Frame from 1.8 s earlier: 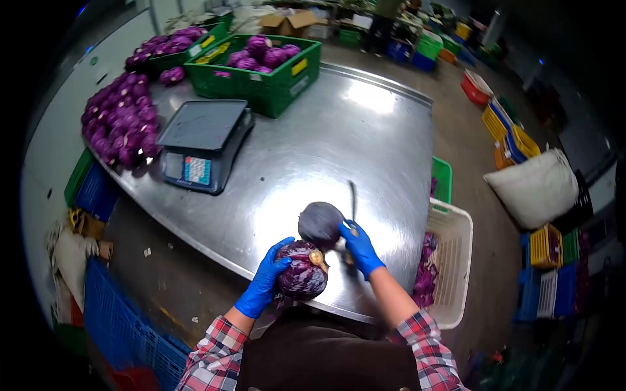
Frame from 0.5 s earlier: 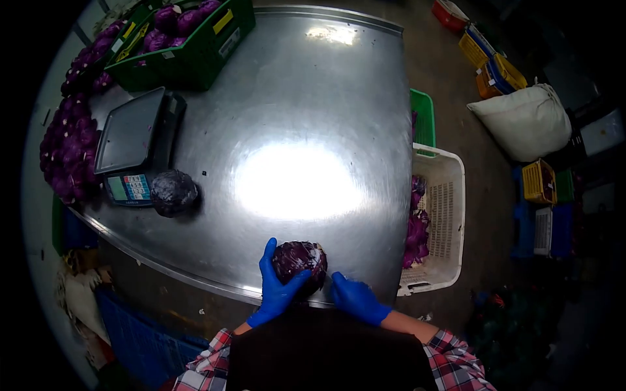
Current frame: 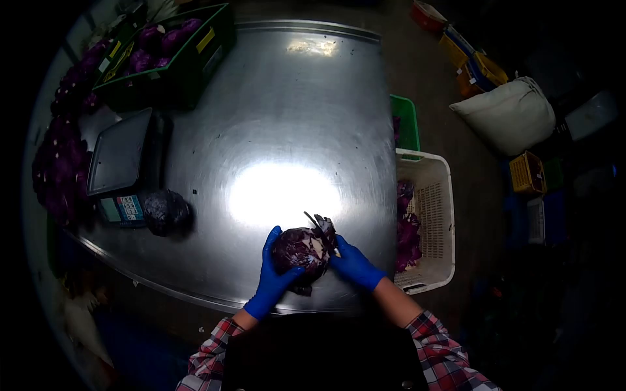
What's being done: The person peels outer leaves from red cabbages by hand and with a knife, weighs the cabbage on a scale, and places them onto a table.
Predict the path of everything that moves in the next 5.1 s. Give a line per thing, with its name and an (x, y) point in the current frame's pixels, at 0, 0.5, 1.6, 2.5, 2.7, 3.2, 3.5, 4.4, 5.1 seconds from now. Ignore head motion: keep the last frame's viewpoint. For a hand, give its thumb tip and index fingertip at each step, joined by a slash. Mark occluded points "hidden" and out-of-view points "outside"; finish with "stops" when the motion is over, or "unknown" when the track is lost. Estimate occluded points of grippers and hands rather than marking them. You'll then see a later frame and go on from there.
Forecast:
red cabbage: (298, 254) (314, 264) (320, 274) (311, 257) (309, 261) (325, 267) (329, 282) (317, 279) (322, 266)
curved knife: (319, 231) (364, 257) (342, 235) (331, 216) (340, 215) (362, 212) (377, 210) (324, 207) (327, 229)
cabbage stem end with dark leaf: (326, 232) (366, 240) (392, 202) stops
purple cabbage leaf: hidden hidden hidden hidden hidden hidden hidden (371, 243) (392, 251)
bunch of outer cabbage leaves: hidden hidden hidden (339, 263) (339, 262) (371, 255) (369, 257) (404, 256) hidden
left hand: (306, 266)/(278, 228) (318, 272)/(279, 241) (321, 276)/(300, 245) (316, 266)/(292, 245) (313, 276)/(286, 246) (325, 285)/(303, 241) (320, 302)/(317, 251) (299, 285)/(312, 259) (333, 273)/(306, 240)
right hand: (329, 251)/(332, 229) (350, 268)/(352, 249) (340, 250)/(342, 241) (332, 225)/(333, 222) (328, 237)/(331, 224) (336, 271)/(335, 246) (369, 225)/(371, 227) (329, 236)/(324, 222) (336, 245)/(337, 238)

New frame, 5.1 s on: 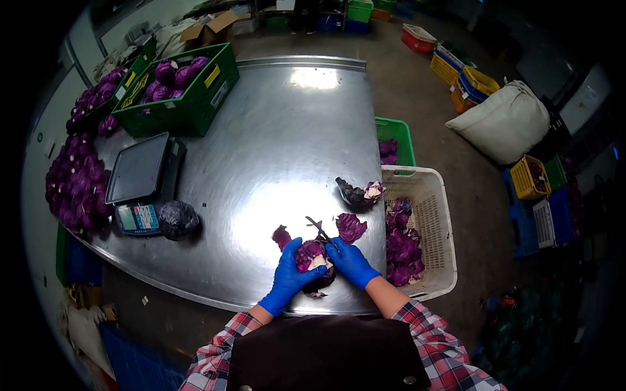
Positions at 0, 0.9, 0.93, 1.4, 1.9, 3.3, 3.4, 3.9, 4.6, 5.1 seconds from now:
red cabbage: (314, 264) (319, 279) (319, 278) (326, 262) (328, 261) (296, 272) (300, 266) (286, 256) (208, 255) (134, 169)
curved knife: (320, 231) (327, 259) (327, 258) (357, 233) (346, 218) (392, 224) (395, 215) (358, 237) (367, 214) (311, 243)
cabbage stem end with dark leaf: (361, 194) (361, 194) (361, 194) (361, 194) (361, 194) (361, 194) (361, 194) (361, 194) (345, 186) hidden
bunch of purple cabbage leaves: hidden hidden hidden (337, 238) (356, 265) (350, 257) (350, 252) (336, 263) (391, 230) hidden
left hand: (324, 269)/(300, 241) (337, 292)/(295, 261) (337, 291)/(296, 260) (329, 282)/(305, 237) (329, 275)/(320, 234) (305, 278)/(281, 255) (311, 275)/(281, 249) (260, 256)/(282, 242) (193, 253)/(229, 246) (141, 175)/(119, 167)
right hand: (327, 245)/(330, 240) (336, 276)/(340, 265) (338, 273)/(341, 264) (348, 246)/(357, 237) (347, 238)/(351, 236) (381, 240)/(382, 234) (381, 237)/(392, 221) (350, 261)/(352, 246) (360, 225)/(363, 231) (300, 255)/(302, 255)

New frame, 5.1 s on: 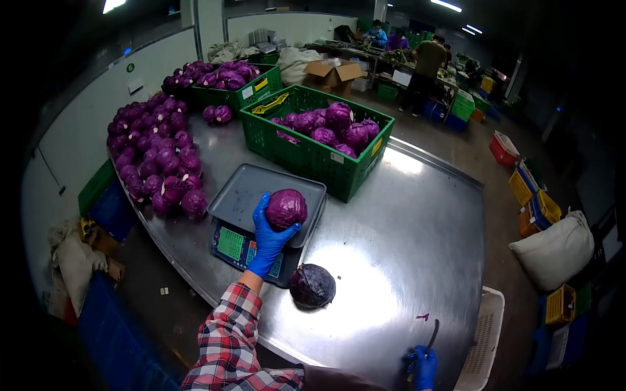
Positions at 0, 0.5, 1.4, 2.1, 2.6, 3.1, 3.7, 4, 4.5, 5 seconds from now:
red cabbage: (286, 209) (282, 215) (284, 211) (407, 334) (399, 345) (402, 344) (397, 345) (402, 344) stops
red cabbage: (312, 285) (316, 286) (380, 361) (231, 278) stops
curved knife: (431, 339) (415, 330) (426, 333) (435, 339) (411, 335) (412, 333) (427, 329) (407, 330) (415, 325) (414, 324)
left hand: (296, 223)/(266, 196) (329, 298)/(303, 270) (293, 231)/(286, 193) (405, 327)/(400, 312) (401, 348)/(388, 324) unknown
right hand: (419, 347)/(417, 346) (404, 344)/(400, 344) (414, 341)/(413, 337) (426, 341)/(425, 333) (415, 349)/(420, 336) (419, 346)/(420, 334) (427, 337)/(435, 326) (413, 343)/(419, 328) (423, 339)/(424, 327) (421, 336)/(423, 325)

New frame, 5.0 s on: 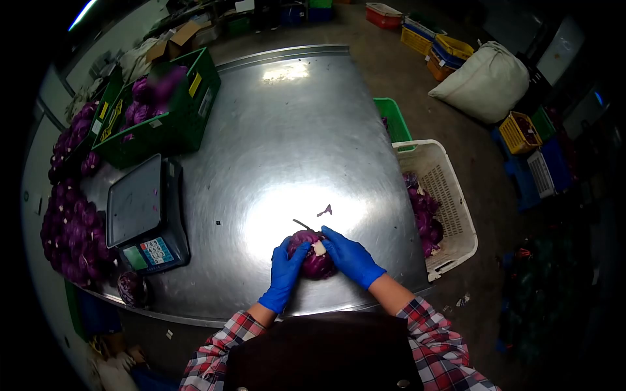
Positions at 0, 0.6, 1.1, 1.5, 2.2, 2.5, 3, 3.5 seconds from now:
red cabbage: (313, 254) (314, 260) (274, 278) (283, 261) (292, 262) (289, 262) (296, 258) (298, 255)
curved knife: (310, 230) (325, 225) (355, 213) (298, 243) (316, 223) (329, 220) (300, 236) (303, 233)
purple cabbage leaf: hidden hidden (349, 228) (364, 229) stops
left hand: (305, 242)/(298, 235) (306, 259)/(299, 233) (279, 286)/(254, 255) (259, 253)/(284, 249) (284, 258)/(289, 248) (265, 257)/(287, 251) (285, 243)/(298, 243) (285, 234)/(298, 239)
right hand: (325, 240)/(325, 225) (325, 245)/(326, 230) (343, 236)/(360, 215) (303, 266)/(304, 247) (323, 232)/(319, 240) (324, 239)/(327, 230) (311, 246)/(309, 225) (312, 239)/(310, 221)

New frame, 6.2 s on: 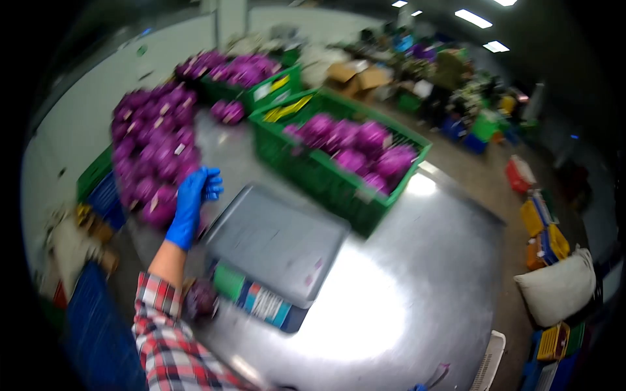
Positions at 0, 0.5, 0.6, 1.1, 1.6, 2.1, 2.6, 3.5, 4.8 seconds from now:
red cabbage: (200, 299) (200, 299) (247, 348) (324, 381) outside outside (432, 389) outside outside
curved knife: hidden (431, 381) (431, 379) (440, 373) outside outside outside outside (454, 358)

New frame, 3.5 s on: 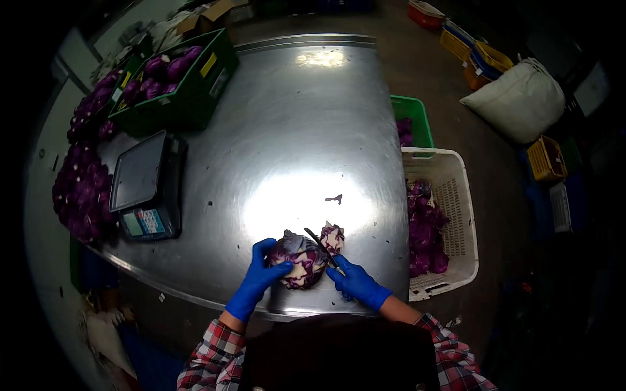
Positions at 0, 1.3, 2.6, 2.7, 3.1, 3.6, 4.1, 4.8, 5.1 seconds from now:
red cabbage: (297, 261) (321, 250) (317, 254) (312, 256) (312, 250) (320, 256) (307, 258) (310, 254) (316, 259)
curved knife: (321, 247) (344, 189) (341, 234) (337, 231) (347, 210) (345, 211) (331, 246) (326, 236) (344, 229)
cabbage stem end: (333, 238) hidden (394, 214) stops
dark outer cabbage leaves: hidden (337, 212) (340, 213) (340, 212) (357, 200) (365, 196) stops
left hand: (290, 264)/(273, 234) (326, 268)/(303, 225) (328, 267)/(289, 232) (320, 268)/(287, 231) (312, 262)/(284, 232) (323, 279)/(310, 225) (311, 284)/(287, 246) (322, 269)/(283, 238) (326, 279)/(291, 241)
right hand: (330, 268)/(331, 252) (340, 216)/(349, 203) (338, 241)/(338, 239) (333, 237)/(334, 237) (333, 239)/(353, 201) (338, 226)/(341, 211) (327, 274)/(336, 249) (329, 258)/(338, 234) (344, 246)/(343, 240)

